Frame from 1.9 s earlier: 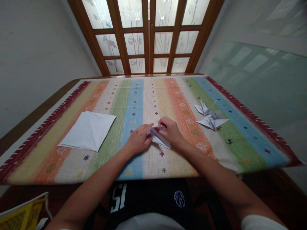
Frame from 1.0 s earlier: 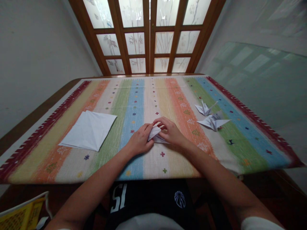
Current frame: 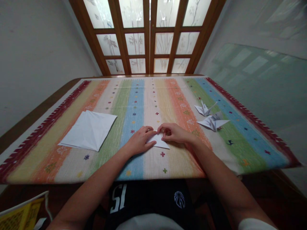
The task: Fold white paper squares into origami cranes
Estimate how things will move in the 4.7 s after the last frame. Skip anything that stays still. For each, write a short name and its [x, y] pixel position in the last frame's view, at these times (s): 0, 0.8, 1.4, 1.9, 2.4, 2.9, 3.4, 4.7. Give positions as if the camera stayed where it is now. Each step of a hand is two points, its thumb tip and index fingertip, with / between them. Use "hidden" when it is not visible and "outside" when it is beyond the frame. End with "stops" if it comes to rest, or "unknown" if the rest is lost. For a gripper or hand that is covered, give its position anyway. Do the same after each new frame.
white folded origami paper: [158, 140] [152, 141] [153, 137] [153, 135] [153, 136] [150, 132] [151, 126] [152, 131]
left hand: [155, 142]/[158, 135] [147, 135]/[152, 137] [146, 138]/[150, 137] [147, 132]/[149, 131] [150, 130]/[149, 135] [149, 126]/[151, 130] [150, 129]/[149, 118] [148, 127]/[148, 127]
right hand: [162, 139]/[159, 135] [162, 140]/[155, 140] [158, 139]/[158, 138] [157, 132]/[154, 123] [157, 130]/[155, 121] [157, 135]/[150, 129] [154, 133]/[154, 127] [157, 127]/[156, 125]

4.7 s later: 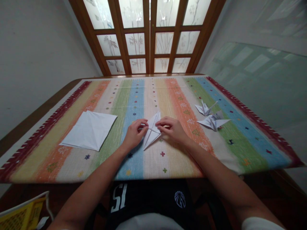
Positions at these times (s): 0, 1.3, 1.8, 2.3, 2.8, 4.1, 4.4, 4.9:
left hand: [148, 127]/[148, 127] [151, 137]/[151, 139] [148, 136]/[150, 137] [148, 135]/[150, 134] [149, 136]/[151, 137] [152, 139]/[154, 136] [150, 135]/[153, 135] [151, 133]/[151, 130]
right hand: [157, 127]/[156, 124] [158, 135]/[157, 137] [158, 135]/[154, 134] [158, 136]/[155, 135] [158, 135]/[156, 134] [157, 135]/[156, 136] [158, 137]/[155, 135] [159, 133]/[157, 130]

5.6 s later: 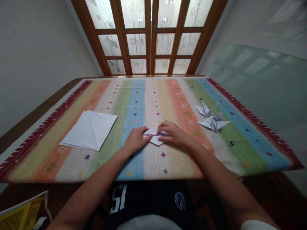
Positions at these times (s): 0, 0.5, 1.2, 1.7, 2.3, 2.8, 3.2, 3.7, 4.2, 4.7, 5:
left hand: [151, 136]/[150, 135] [150, 138]/[152, 139] [150, 137]/[153, 138] [149, 136]/[151, 136] [150, 136]/[152, 138] [150, 137]/[153, 138] [151, 138]/[156, 138] [153, 138]/[156, 137] [152, 134]/[154, 136] [153, 137]/[155, 132] [152, 134]/[153, 129]
right hand: [158, 138]/[157, 137] [157, 139]/[156, 139] [158, 136]/[155, 134] [158, 136]/[155, 135] [158, 136]/[156, 138] [159, 136]/[157, 138] [160, 138]/[157, 137] [158, 135]/[157, 136] [156, 131]/[155, 133] [157, 132]/[156, 131] [168, 117]/[169, 119]

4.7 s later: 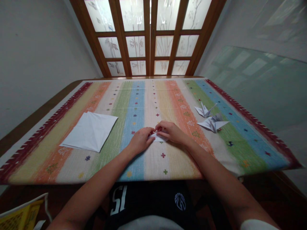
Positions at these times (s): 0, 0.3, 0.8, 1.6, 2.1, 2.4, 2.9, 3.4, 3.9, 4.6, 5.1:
white folded origami paper: [157, 136] [159, 132] [152, 125] [152, 126] [154, 128] [154, 129] [152, 126] [155, 129] [155, 130] [154, 131] [150, 126]
left hand: [153, 138]/[155, 133] [152, 135]/[153, 130] [150, 129]/[148, 126] [156, 134]/[153, 130] [155, 131]/[154, 131] [153, 130]/[149, 122] [149, 133]/[150, 126] [153, 131]/[152, 129] [153, 131]/[151, 130] [152, 131]/[150, 132] [149, 128]/[150, 133]
right hand: [157, 133]/[156, 132] [168, 118]/[168, 120] [160, 128]/[163, 127] [156, 132]/[156, 132] [156, 131]/[156, 129] [155, 130]/[157, 130] [156, 132]/[153, 128] [155, 131]/[155, 130] [154, 129]/[159, 124] [154, 131]/[158, 124] [156, 133]/[149, 131]

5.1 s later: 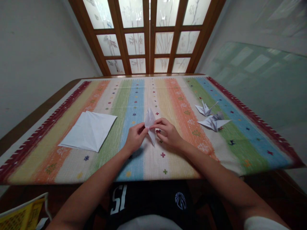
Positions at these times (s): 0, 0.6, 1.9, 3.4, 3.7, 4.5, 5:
left hand: [149, 127]/[149, 132] [150, 126]/[149, 122] [149, 126]/[146, 124] [152, 128]/[150, 125] [153, 129]/[150, 124] [151, 130]/[149, 131] [154, 131]/[153, 128]
right hand: [156, 132]/[149, 130] [156, 131]/[150, 129] [157, 131]/[148, 127] [154, 129]/[157, 120] [154, 130]/[156, 117] [153, 132]/[155, 130] [153, 131]/[155, 130]

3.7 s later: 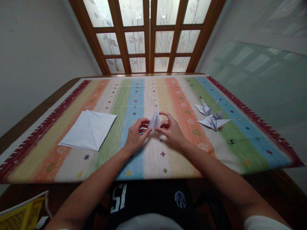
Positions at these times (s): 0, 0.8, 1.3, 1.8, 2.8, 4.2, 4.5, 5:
white folded origami paper: [154, 122] [152, 124] [154, 122] [153, 122] [154, 125] [158, 131] [148, 128] [153, 129]
left hand: [153, 129]/[149, 123] [151, 129]/[149, 130] [154, 130]/[153, 127] [148, 126]/[148, 123] [154, 133]/[148, 129] [159, 138]/[152, 132] [151, 132]/[146, 124] [153, 129]/[151, 131]
right hand: [153, 130]/[156, 116] [153, 131]/[155, 130] [153, 130]/[155, 129] [154, 126]/[157, 122] [157, 124]/[156, 115] [158, 126]/[166, 119] [156, 125]/[161, 125] [155, 125]/[158, 126]

